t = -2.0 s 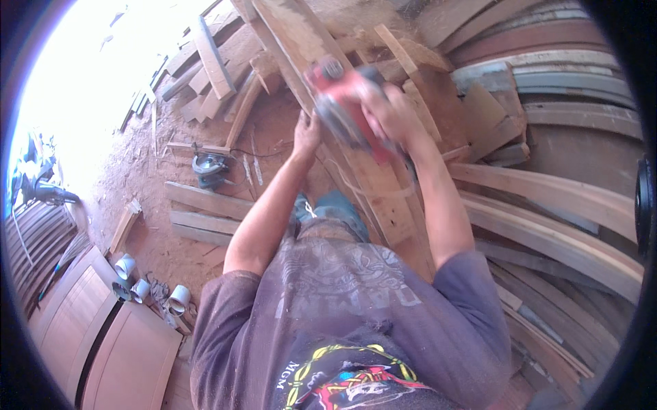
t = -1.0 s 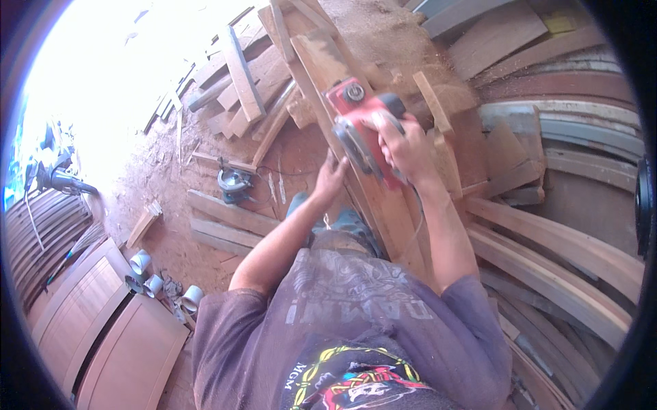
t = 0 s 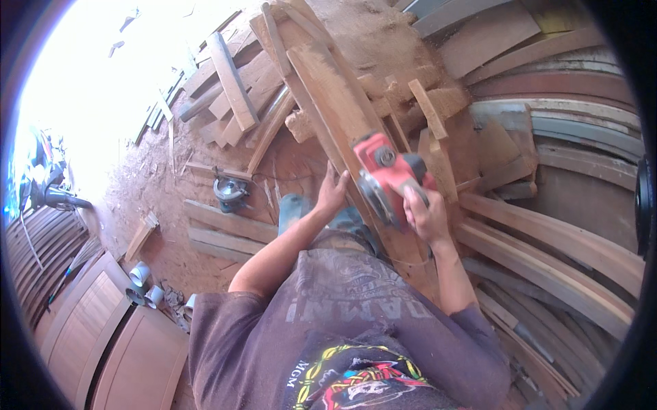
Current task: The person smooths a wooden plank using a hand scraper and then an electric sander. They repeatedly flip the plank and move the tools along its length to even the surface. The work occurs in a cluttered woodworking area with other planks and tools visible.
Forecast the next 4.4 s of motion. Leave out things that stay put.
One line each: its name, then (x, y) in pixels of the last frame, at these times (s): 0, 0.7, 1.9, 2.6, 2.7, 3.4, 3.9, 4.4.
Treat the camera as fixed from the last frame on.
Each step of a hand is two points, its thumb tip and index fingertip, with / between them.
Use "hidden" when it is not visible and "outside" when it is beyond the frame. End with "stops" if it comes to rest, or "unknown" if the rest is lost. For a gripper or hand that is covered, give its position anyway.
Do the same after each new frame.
red electric planer: (392, 181) (369, 169) (358, 155) (424, 280) (423, 272) (389, 180) (317, 65) (378, 176)
left hand: (348, 172)/(332, 156) (344, 160)/(337, 144) (339, 157)/(336, 151) (329, 144)/(325, 141) (331, 146)/(327, 142) (339, 164)/(333, 152) (347, 173)/(336, 157) (351, 170)/(337, 153)
right hand: (409, 191)/(409, 210) (378, 161)/(376, 168) (360, 119)/(355, 141) (435, 289)/(431, 298) (434, 282)/(429, 290) (400, 180)/(391, 185) (318, 36)/(317, 58) (394, 179)/(396, 199)

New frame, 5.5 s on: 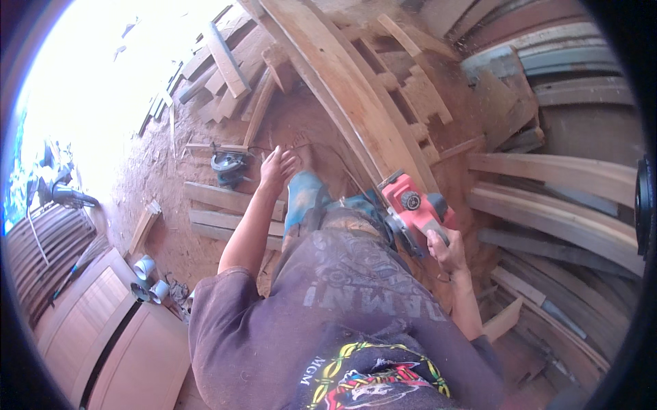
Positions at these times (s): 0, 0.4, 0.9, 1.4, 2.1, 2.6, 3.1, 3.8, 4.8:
red electric planer: (416, 217) (371, 134) (380, 127) (433, 218) (373, 93) (308, 19) (322, 35) outside (390, 168)
left hand: (278, 147)/(283, 148) (259, 177)/(262, 176) (272, 126)/(272, 124) (302, 73)/(306, 80) (306, 74)/(303, 82) (311, 87)/(309, 90) (309, 88)/(306, 96) (311, 79)/(310, 87) (275, 174)/(277, 176)
right hand: (428, 223)/(430, 239) (382, 119)/(376, 139) (390, 112)/(395, 136) (444, 229)/(437, 236) (381, 91)/(378, 106) outside/(310, 19) (328, 26)/(330, 44) outside (406, 171)/(407, 187)

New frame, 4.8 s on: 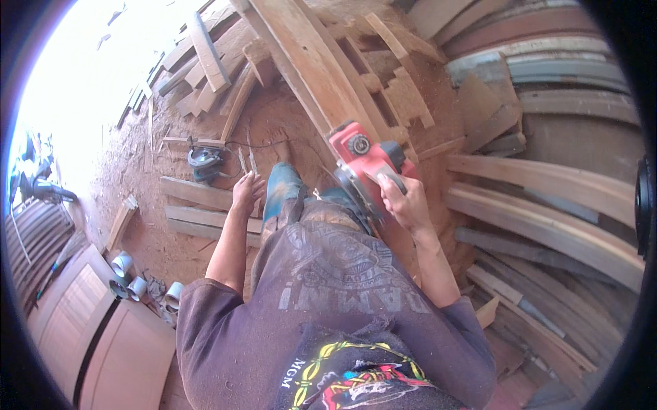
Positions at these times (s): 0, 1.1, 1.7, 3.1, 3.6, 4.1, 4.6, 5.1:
red electric planer: (368, 172) (299, 61) (431, 248) (413, 238) (410, 235) stops
long light wooden plank: (331, 87) (331, 87) (331, 87) (304, 46) (270, 58) (279, 59) (367, 30) (313, 70)
left hand: (251, 172)/(253, 173) (233, 180)/(235, 180) (383, 224)/(350, 173) (380, 277)/(397, 226) (345, 268)/(357, 220) (348, 271)/(359, 218) (480, 266)/(476, 194) (395, 270)/(399, 224)
right hand: (383, 176)/(384, 192) (300, 41)/(313, 65) (442, 251)/(429, 258) (420, 235)/(413, 239) (413, 235)/(405, 237) (412, 232)/(408, 236) (416, 229)/(410, 232) (412, 233)/(406, 235)

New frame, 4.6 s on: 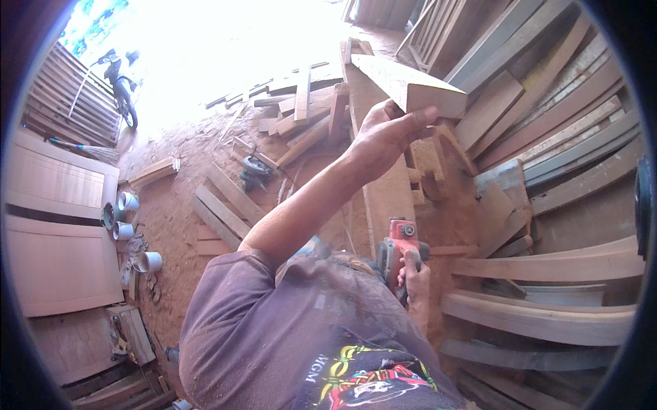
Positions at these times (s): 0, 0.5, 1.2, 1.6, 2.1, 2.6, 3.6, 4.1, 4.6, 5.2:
red electric planer: (402, 256) (401, 255) (402, 259) (421, 256) (395, 180) (374, 84) (377, 162) (359, 68) (388, 229) (369, 107)
long light wooden plank: (406, 80) (373, 92) (370, 142) (377, 148) stops
left hand: (432, 111)/(434, 104) (382, 128)/(390, 116) (371, 190)/(373, 182) (367, 227)/(364, 206) (355, 129)/(346, 130) (357, 145)/(352, 138) (359, 137)/(353, 137) (363, 142)/(355, 144) (358, 129)/(356, 132) (362, 140)/(357, 139)
right hand: (408, 252)/(401, 262) (403, 253)/(397, 262) (410, 259)/(400, 268) (429, 262)/(413, 272) (409, 179)/(404, 198) (384, 70)/(376, 81) (388, 163)/(385, 181) (362, 51)/(359, 63) (399, 236)/(394, 252) (380, 98)/(378, 113)

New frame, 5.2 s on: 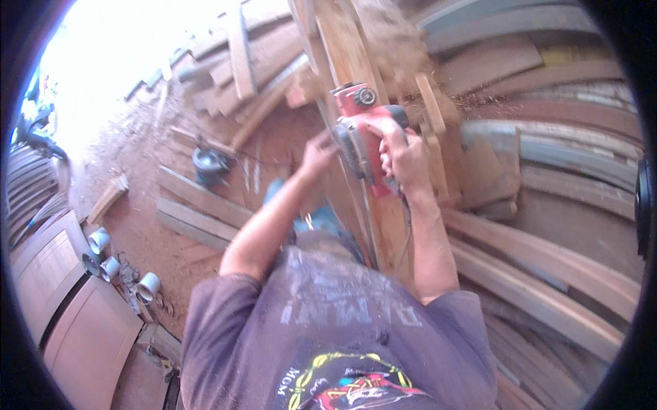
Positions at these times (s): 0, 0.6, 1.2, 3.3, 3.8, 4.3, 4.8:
red electric planer: (368, 135) (398, 221) (399, 221) (381, 196) (357, 86) (362, 65) (392, 140)
left hand: (346, 143)/(336, 130) (336, 132)/(332, 123) (335, 133)/(330, 124) (345, 138)/(330, 126) (346, 149)/(333, 136) stops
right hand: (387, 122)/(382, 145) (415, 230)/(409, 246) (413, 233)/(403, 239) (401, 200)/(395, 219) (373, 69)/(372, 91) (380, 40)/(379, 67) (411, 141)/(405, 163)

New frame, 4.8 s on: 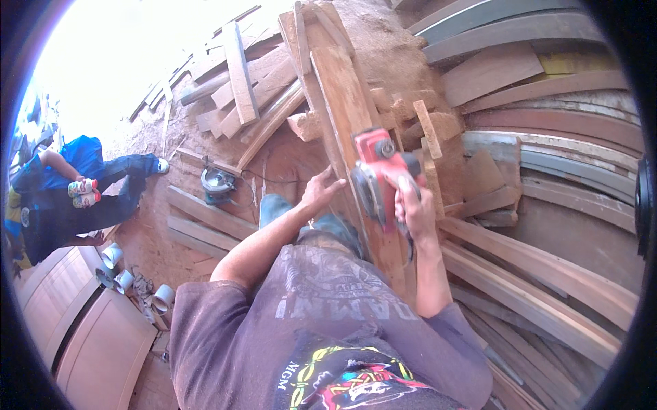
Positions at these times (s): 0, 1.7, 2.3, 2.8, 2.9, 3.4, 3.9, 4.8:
red electric planer: (386, 179) (410, 284) (400, 319) (406, 310) (406, 308) stops
long light wooden plank: (356, 133) (356, 133) (356, 133) (356, 133) (356, 133) (355, 138) (336, 106) (374, 109)
left hand: (345, 183)/(331, 166) (281, 230)/(249, 205) (384, 274)/(398, 251) (371, 269)/(363, 244) (371, 261)/(351, 242) (380, 311)/(390, 292) (390, 348)/(399, 325) (419, 352)/(424, 323)
right hand: (404, 181)/(399, 201) (428, 282)/(416, 285) (419, 322)/(405, 322) (415, 312)/(405, 313) (415, 310)/(404, 311) (413, 307)/(405, 308) stops

